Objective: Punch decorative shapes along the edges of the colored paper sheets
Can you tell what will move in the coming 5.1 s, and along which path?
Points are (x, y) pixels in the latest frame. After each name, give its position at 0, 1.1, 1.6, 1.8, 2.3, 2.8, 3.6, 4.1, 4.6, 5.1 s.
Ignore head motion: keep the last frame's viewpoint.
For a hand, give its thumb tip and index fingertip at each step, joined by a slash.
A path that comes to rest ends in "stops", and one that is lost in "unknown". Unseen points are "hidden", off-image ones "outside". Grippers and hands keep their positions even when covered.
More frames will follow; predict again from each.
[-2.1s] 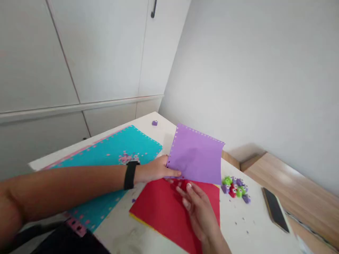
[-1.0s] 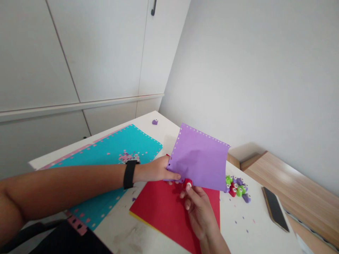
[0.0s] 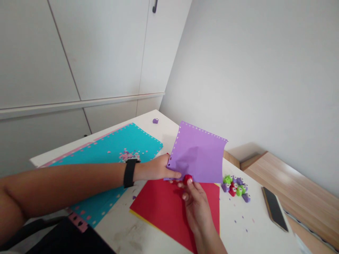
purple paper sheet: (198, 153) (191, 146) (184, 138) (183, 134) (188, 126) (188, 127) (190, 147) (189, 158) stops
red craft punch: (188, 180) (206, 178) (213, 180) (201, 172) hidden hidden (168, 140) stops
purple craft punch: hidden (211, 171) (211, 171) (211, 171) (211, 171) (211, 171) (215, 174) (191, 180) stops
left hand: (183, 176)/(184, 173) (182, 166)/(182, 164) (180, 155)/(179, 154) (179, 151)/(178, 149) (179, 146)/(179, 145) (178, 146)/(179, 146) (180, 163)/(179, 159) (179, 169)/(177, 163) (182, 168)/(180, 165) (182, 169)/(181, 165)
right hand: (188, 180)/(187, 180) (209, 178)/(207, 175) (212, 178)/(212, 178) (199, 171)/(201, 171) unknown

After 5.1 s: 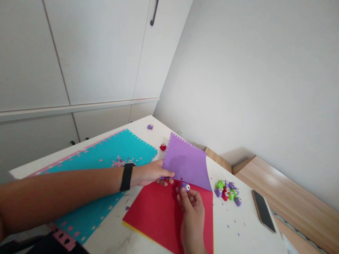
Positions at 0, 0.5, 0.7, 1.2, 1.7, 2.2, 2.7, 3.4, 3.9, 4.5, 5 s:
purple paper sheet: (185, 162) (189, 163) (189, 165) (192, 166) (192, 164) (191, 164) (191, 165) (183, 159) (186, 179) (190, 182) (187, 180)
purple craft punch: (185, 187) (185, 185) (185, 185) (186, 187) (185, 187) (185, 187) (186, 187) (202, 188) (190, 147) (168, 143) (169, 144)
left hand: (177, 176)/(175, 172) (176, 177)/(173, 174) (176, 178)/(174, 174) (176, 180)/(174, 177) (177, 180)/(175, 174) (177, 180)/(175, 174) (178, 180)/(176, 173) (175, 175)/(173, 170) (170, 194)/(171, 186) (170, 192)/(169, 190) (169, 189)/(171, 181)
right hand: (184, 190)/(185, 191) (185, 190)/(187, 191) (186, 190)/(189, 188) (190, 188)/(190, 188) (187, 187)/(185, 189) (188, 187)/(185, 190) (189, 185)/(187, 191) (206, 190)/(203, 183) (191, 142)/(190, 146) (168, 141)/(170, 139) (223, 191)/(224, 193)

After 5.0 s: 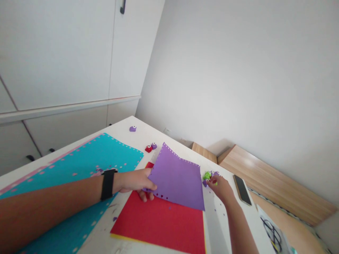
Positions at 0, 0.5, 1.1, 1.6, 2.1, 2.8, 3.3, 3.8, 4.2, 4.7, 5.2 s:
purple paper sheet: (176, 179) (176, 175) (174, 158) (176, 158) (176, 158) (177, 158) (178, 158) (178, 163) (180, 163) (180, 164) (176, 160)
purple craft punch: (205, 183) (207, 179) (184, 188) (183, 183) (181, 183) stops
left hand: (159, 190)/(161, 182) (162, 186)/(161, 180) (164, 172)/(161, 169) (165, 173)/(162, 172) (165, 173)/(162, 172) (166, 174)/(163, 174) (167, 175)/(164, 176) (166, 177)/(162, 174) (166, 177)/(161, 175) (165, 179)/(161, 177) (166, 176)/(162, 177)
right hand: (209, 182)/(211, 183) (203, 177)/(205, 178) (188, 187)/(183, 183) (186, 185)/(185, 182) (183, 186)/(181, 185) (183, 185)/(182, 183) (183, 185)/(180, 184) (182, 186)/(182, 187) (181, 186)/(178, 187) (181, 185)/(180, 191) (181, 184)/(179, 185)

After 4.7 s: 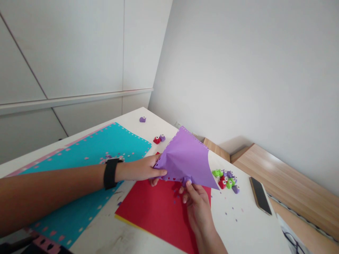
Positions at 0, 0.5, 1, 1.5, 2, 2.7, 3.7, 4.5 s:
purple paper sheet: (187, 159) (184, 154) (180, 160) (177, 174) (174, 177) (183, 176) (184, 167) (187, 144)
purple craft punch: (186, 181) (185, 180) (218, 173) (172, 135) (165, 134) (165, 135) (165, 135) hidden
green craft punch: (215, 173) (215, 173) (215, 173) (215, 173) (215, 173) (215, 173) (228, 167) (202, 181)
left hand: (170, 173)/(167, 171) (171, 170)/(167, 170) (168, 174)/(166, 170) (162, 189)/(165, 182) (161, 192)/(163, 185) (168, 175)/(165, 174) (168, 169)/(166, 169) (168, 157)/(167, 158)
right hand: (188, 182)/(185, 188) (187, 180)/(184, 181) (217, 169)/(217, 165) (170, 134)/(173, 134) (163, 132)/(166, 132) (231, 170)/(231, 172) (224, 168)/(225, 163) (202, 184)/(204, 175)

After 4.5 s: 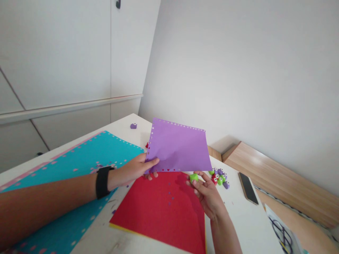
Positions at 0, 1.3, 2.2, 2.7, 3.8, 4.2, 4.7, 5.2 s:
purple paper sheet: (178, 147) (178, 146) (180, 148) (182, 149) (174, 147) (173, 161) (172, 184) (169, 182)
green craft punch: (194, 179) (183, 175) (184, 174) (184, 174) (183, 181) (214, 161) (167, 141) (159, 144)
left hand: (161, 160)/(160, 162) (163, 161)/(161, 164) (163, 166)/(159, 170) (163, 167)/(158, 173) (162, 163)/(157, 166) (162, 172)/(160, 169) (158, 189)/(158, 183) (158, 190)/(158, 183)
right hand: (194, 181)/(196, 174) (186, 177)/(184, 175) (187, 176)/(185, 178) (187, 176)/(186, 178) (188, 178)/(183, 174) (216, 159)/(213, 159) (165, 139)/(168, 140) (178, 138)/(180, 138)

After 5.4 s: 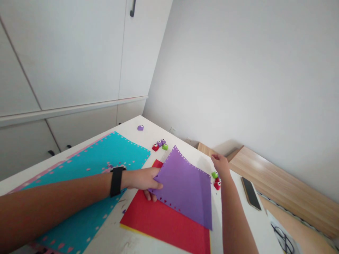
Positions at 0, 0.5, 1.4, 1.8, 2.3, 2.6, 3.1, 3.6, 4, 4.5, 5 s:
purple paper sheet: (185, 187) (184, 175) (185, 154) (184, 147) (186, 150) (187, 151) (188, 153) (187, 152) (185, 155) stops
red craft punch: (218, 186) (220, 185) (214, 179) (204, 182) (201, 181) (201, 181) (201, 180) (203, 180) (200, 180) stops
left hand: (167, 189)/(166, 184) (168, 179)/(166, 174) (170, 166)/(167, 166) (169, 162)/(167, 162) (171, 165)/(169, 168) (171, 166)/(170, 169) (172, 168)/(171, 170) (173, 171)/(170, 174) (172, 173)/(169, 178) stops
right hand: (210, 155)/(212, 156) (219, 187)/(219, 183) (210, 182)/(209, 178) (197, 185)/(202, 183) (194, 183)/(199, 183) (195, 182)/(199, 182) (195, 182)/(200, 182) (197, 182)/(202, 183) (196, 183)/(200, 181) (198, 182)/(200, 182) (200, 181)/(200, 180)

